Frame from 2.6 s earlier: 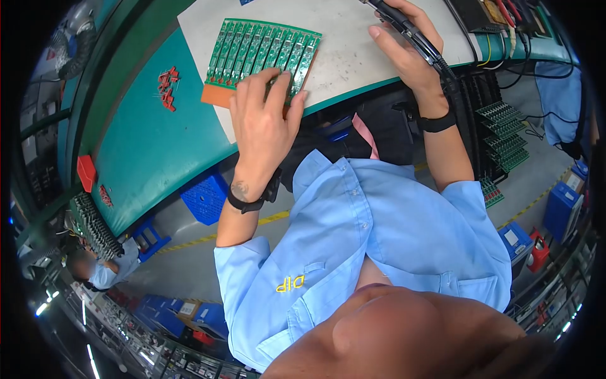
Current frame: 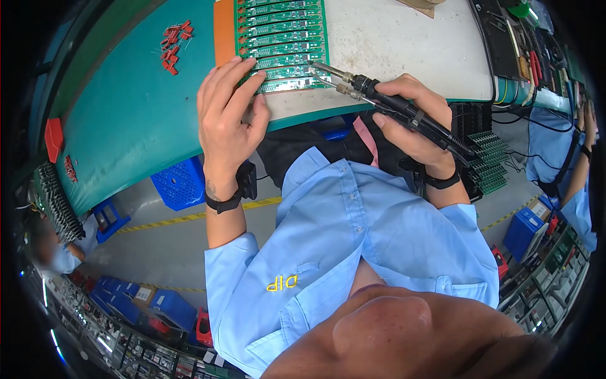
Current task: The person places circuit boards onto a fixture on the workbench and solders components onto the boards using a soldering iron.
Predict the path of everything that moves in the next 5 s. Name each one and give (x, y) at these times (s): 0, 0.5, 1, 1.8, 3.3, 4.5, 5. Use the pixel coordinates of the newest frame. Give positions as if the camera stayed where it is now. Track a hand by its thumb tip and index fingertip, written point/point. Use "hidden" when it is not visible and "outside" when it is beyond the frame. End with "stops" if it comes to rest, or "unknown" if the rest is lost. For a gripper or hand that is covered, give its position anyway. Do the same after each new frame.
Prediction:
black soldering iron: (393, 104) (399, 99) (394, 93) (470, 51) (390, 83) (390, 74) (395, 66)
right hand: (379, 118)/(379, 87) (383, 112)/(385, 80) (375, 107)/(373, 73) (441, 47)/(457, 30) (374, 98)/(373, 65) (374, 87)/(372, 55) (377, 78)/(376, 44)

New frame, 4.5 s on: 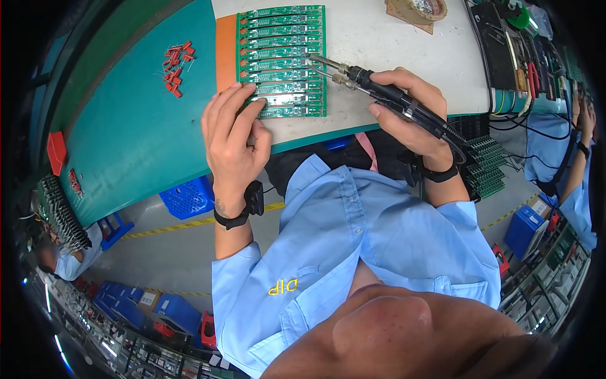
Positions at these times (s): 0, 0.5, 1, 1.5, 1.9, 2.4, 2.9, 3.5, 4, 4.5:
black soldering iron: (390, 97) (395, 89) (390, 84) (428, 80) (443, 78) (389, 73) (390, 71) (447, 80) (396, 84) (394, 83)
right hand: (374, 109)/(373, 79) (378, 100)/(377, 68) (372, 95)/(372, 64) (405, 93)/(412, 62) (423, 79)/(441, 52) (373, 86)/(370, 55) (373, 85)/(372, 54) (428, 79)/(449, 52) (379, 95)/(379, 63) (376, 96)/(378, 64)

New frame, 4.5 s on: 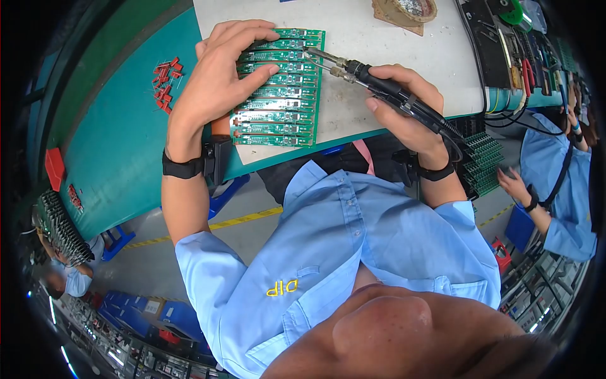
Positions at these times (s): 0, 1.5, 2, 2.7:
green circuit board panel: (280, 86) (280, 86) (274, 97) outside
black soldering iron: (386, 89) (457, 68) (449, 76) (456, 70)
left hand: (267, 67)/(272, 37) (267, 64)/(258, 26) (236, 40)/(237, 37) (183, 79)/(167, 51)
right hand: (369, 102)/(369, 70) (432, 68)/(451, 47) (421, 71)/(446, 49) (441, 60)/(456, 48)

